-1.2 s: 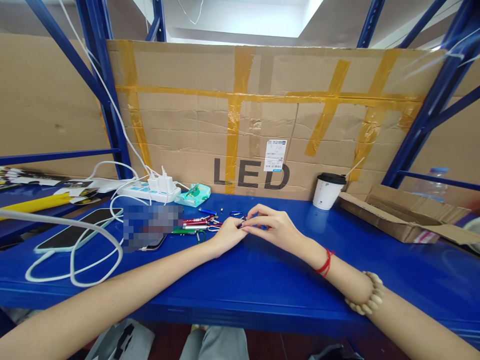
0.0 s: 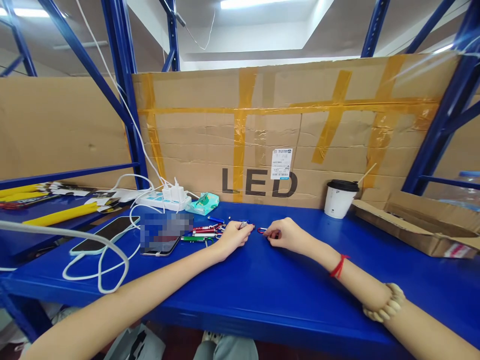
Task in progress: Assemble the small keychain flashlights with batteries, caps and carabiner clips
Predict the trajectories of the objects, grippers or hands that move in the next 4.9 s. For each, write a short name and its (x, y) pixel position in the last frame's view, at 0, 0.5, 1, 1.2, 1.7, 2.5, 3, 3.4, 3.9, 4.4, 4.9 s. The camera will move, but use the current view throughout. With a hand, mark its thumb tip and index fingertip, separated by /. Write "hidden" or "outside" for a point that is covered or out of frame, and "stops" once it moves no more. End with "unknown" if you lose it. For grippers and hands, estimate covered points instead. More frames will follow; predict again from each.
blue keychain flashlight body: (243, 226) (247, 230) (243, 227) (242, 225) (243, 226) (245, 227) (244, 227) (243, 226) (248, 232) (249, 234) (251, 237)
small flashlight end cap: hidden hidden (300, 243) (300, 243) (290, 241) (274, 238) (267, 234) (262, 231) (255, 227) (251, 233) (252, 236)
left hand: (259, 224)/(244, 233) (258, 233)/(247, 241) (257, 226)/(245, 235) (257, 224)/(244, 233) (255, 226)/(243, 234) (257, 228)/(244, 236) (255, 227)/(245, 235) (253, 226)/(244, 233) (257, 232)/(245, 241) (257, 235)/(246, 245) (257, 237)/(255, 250)
right hand: (272, 239)/(262, 238) (255, 227)/(251, 219) (269, 211)/(264, 205) (277, 225)/(280, 226) (289, 248)/(291, 243) (277, 244)/(271, 237) (267, 227)/(263, 220) (272, 211)/(267, 212) (256, 223)/(254, 224) (252, 232)/(255, 233) (252, 235)/(255, 236)

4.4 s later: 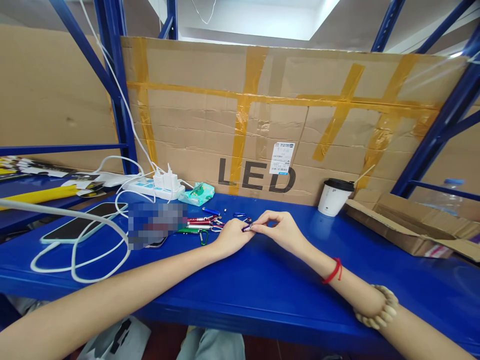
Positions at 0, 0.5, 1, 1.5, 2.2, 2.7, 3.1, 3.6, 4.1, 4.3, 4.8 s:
blue keychain flashlight body: (247, 228) (248, 231) (246, 231) (252, 223) (255, 226) (249, 219) (252, 222) (254, 229) (254, 229) (254, 228) (249, 219)
small flashlight end cap: (251, 227) (251, 230) (255, 226) (258, 222) (260, 226) (258, 217) (260, 220) (261, 229) (260, 228) (259, 225) (257, 217)
left hand: (254, 229)/(243, 239) (254, 232)/(251, 244) (247, 231)/(253, 238) (256, 225)/(259, 225) (254, 228)/(261, 227) (252, 219)/(258, 217) (255, 223)/(261, 225) (255, 230)/(260, 233) (255, 230)/(262, 230) (256, 230)/(265, 229) (252, 220)/(258, 219)
right hand: (251, 226)/(253, 227) (251, 230)/(252, 230) (246, 228)/(255, 236) (255, 220)/(258, 226) (254, 225)/(263, 234) (258, 217)/(259, 220) (261, 220)/(261, 222) (259, 229)/(264, 230) (258, 231)/(261, 233) (258, 230)/(262, 235) (260, 216)/(261, 218)

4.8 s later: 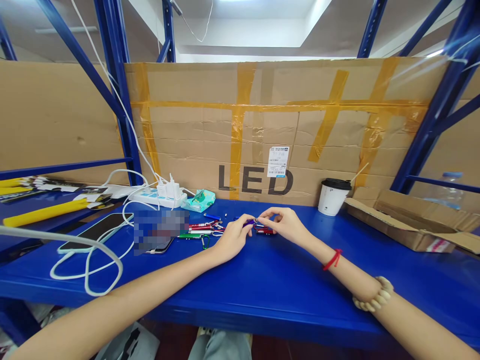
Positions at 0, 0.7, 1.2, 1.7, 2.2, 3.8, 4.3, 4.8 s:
blue keychain flashlight body: (248, 222) (236, 214) (236, 215) (236, 214) (236, 214) hidden (234, 217) (233, 216)
small flashlight end cap: (255, 220) (241, 209) (241, 210) (240, 209) (241, 209) hidden (235, 212) (234, 211)
left hand: (251, 223)/(257, 222) (241, 211)/(245, 211) stops
right hand: (257, 219)/(260, 221) (263, 222)/(262, 221) (253, 232)/(247, 231) (253, 229)/(250, 225) (256, 229)/(249, 228) (251, 224)/(250, 226) (251, 224)/(247, 223) (253, 222)/(246, 221)

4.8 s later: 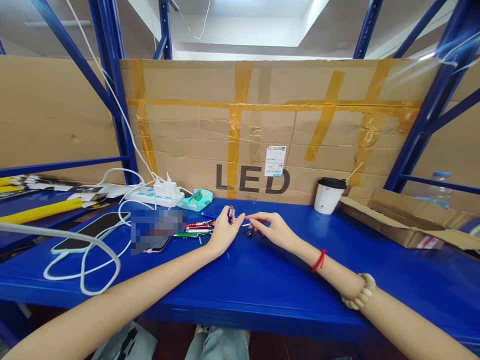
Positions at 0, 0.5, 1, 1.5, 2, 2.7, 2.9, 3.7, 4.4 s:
blue keychain flashlight body: (230, 215) (233, 217) (237, 219) (239, 220) (244, 221) (245, 221) (246, 220) (238, 217) (238, 221)
small flashlight end cap: (232, 210) (235, 211) (239, 213) (241, 215) (249, 216) (248, 217) (250, 218) (240, 212) (241, 214)
purple carabiner clip: (247, 225) (248, 228) (249, 230) (253, 224) (252, 213) (251, 215) (256, 212) (248, 228) (250, 227)
left hand: (244, 214)/(235, 218) (245, 217)/(238, 219) (247, 219)/(240, 223) (249, 217)/(243, 223) (251, 221)/(252, 223) (246, 223)/(245, 224) (246, 224)/(245, 225) (250, 217)/(243, 221) (249, 221)/(244, 221)
right hand: (250, 221)/(243, 219) (248, 230)/(242, 230) (247, 234)/(250, 239) (249, 224)/(252, 233) (254, 213)/(253, 221) (251, 213)/(249, 224) (252, 212)/(251, 224) (248, 224)/(255, 240) (250, 235)/(256, 241)

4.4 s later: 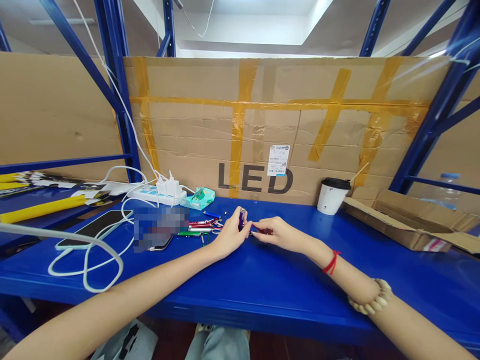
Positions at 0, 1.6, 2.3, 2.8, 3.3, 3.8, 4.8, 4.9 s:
right hand: (253, 234)/(259, 240) (253, 221)/(247, 228) (250, 235)/(254, 241) (250, 230)/(255, 238) (253, 230)/(245, 227) (253, 232)/(247, 227) (251, 230)/(258, 240) (251, 229)/(257, 239)

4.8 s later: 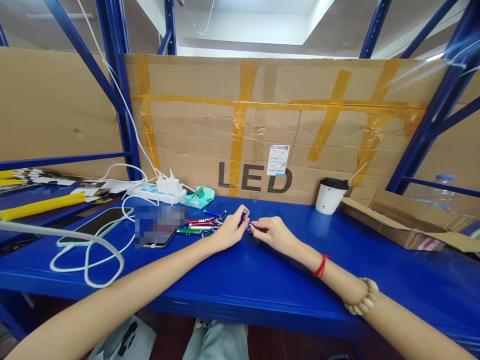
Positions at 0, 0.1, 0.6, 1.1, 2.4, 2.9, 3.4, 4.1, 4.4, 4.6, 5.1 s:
blue keychain flashlight body: (243, 217) (243, 217) (246, 217) (246, 221) (220, 234) (199, 235) (196, 239) (196, 239) hidden hidden hidden
small flashlight end cap: (246, 212) (246, 212) (249, 213) (251, 218) (223, 235) (207, 237) hidden hidden hidden hidden hidden
purple carabiner clip: (252, 227) (252, 227) (258, 210) (255, 215) (229, 240) (215, 243) stops
blue keychain flashlight body: (211, 213) (211, 213) (211, 213) (211, 213) (211, 213) (211, 213) (214, 215) (223, 211) (230, 215) (231, 221) (264, 195)
left hand: (250, 218)/(247, 221) (250, 218)/(246, 220) (251, 216)/(251, 221) (253, 222)/(252, 225) (219, 241)/(220, 243) (199, 243)/(205, 236) (212, 215)/(217, 214) (226, 213)/(228, 209) (233, 219)/(237, 214) (236, 223)/(238, 219) (265, 199)/(266, 193)
right hand: (251, 228)/(257, 238) (251, 228)/(257, 237) (259, 212)/(260, 222) (256, 216)/(258, 225) (247, 236)/(242, 244) (255, 224)/(249, 226) (251, 231)/(245, 225) (235, 231)/(236, 230) (235, 230)/(237, 230) (238, 234)/(238, 235) (237, 234)/(238, 233)

